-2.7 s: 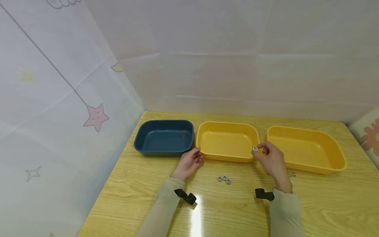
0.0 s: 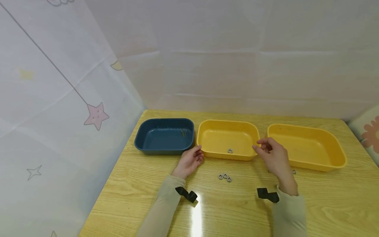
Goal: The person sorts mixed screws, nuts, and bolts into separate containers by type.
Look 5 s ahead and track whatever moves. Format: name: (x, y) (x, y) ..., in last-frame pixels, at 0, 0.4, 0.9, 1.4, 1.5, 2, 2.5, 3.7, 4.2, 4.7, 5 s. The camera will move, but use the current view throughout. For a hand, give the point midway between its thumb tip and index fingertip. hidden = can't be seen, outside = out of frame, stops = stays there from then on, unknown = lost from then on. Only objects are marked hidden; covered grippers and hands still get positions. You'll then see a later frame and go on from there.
right hand: (251, 145) (246, 152) (231, 170) (226, 179) (226, 179) (225, 180) (225, 180) (226, 181) (226, 182) (227, 179) (228, 178)

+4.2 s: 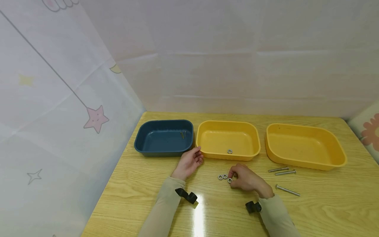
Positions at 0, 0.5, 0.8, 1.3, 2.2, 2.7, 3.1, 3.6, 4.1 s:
silver hex nut: (230, 180) (231, 177) (232, 175) (237, 170) (247, 155) (251, 151) (252, 151) (252, 150) (244, 150)
right hand: (226, 182) (227, 180) (228, 178) (232, 171) (242, 157) (245, 153) (247, 151) stops

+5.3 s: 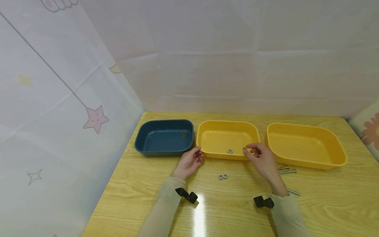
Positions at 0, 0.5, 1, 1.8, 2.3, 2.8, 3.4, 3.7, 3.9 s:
right hand: (240, 150) (226, 162) (217, 176) stops

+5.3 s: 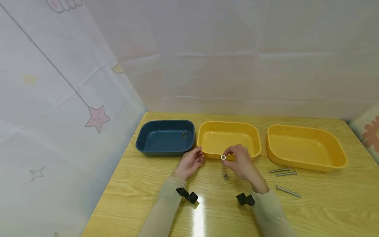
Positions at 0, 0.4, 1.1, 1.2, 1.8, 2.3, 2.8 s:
silver hex nut: (223, 157) (221, 151) (220, 150) (219, 150) (218, 150) (213, 141) (213, 141)
right hand: (219, 160) (216, 154) (214, 152) stops

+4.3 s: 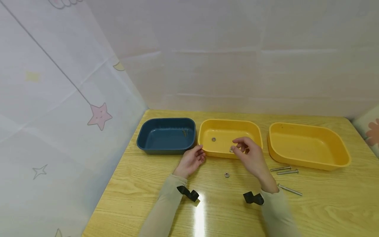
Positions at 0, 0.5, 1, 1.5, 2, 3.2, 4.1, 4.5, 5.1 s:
right hand: (227, 146) (228, 159) (224, 170) (222, 175) (222, 175) (223, 176) (224, 177) (224, 176) (222, 173)

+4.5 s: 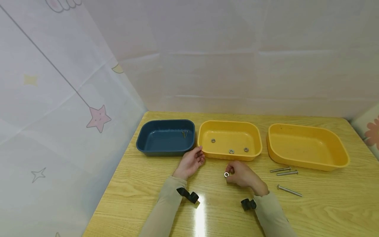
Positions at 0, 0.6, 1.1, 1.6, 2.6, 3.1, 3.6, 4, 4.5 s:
silver hex nut: (227, 174) (226, 172) (226, 169) (226, 167) (225, 157) (226, 153) stops
right hand: (223, 177) (222, 174) (222, 172) (222, 170) (221, 160) (221, 154) stops

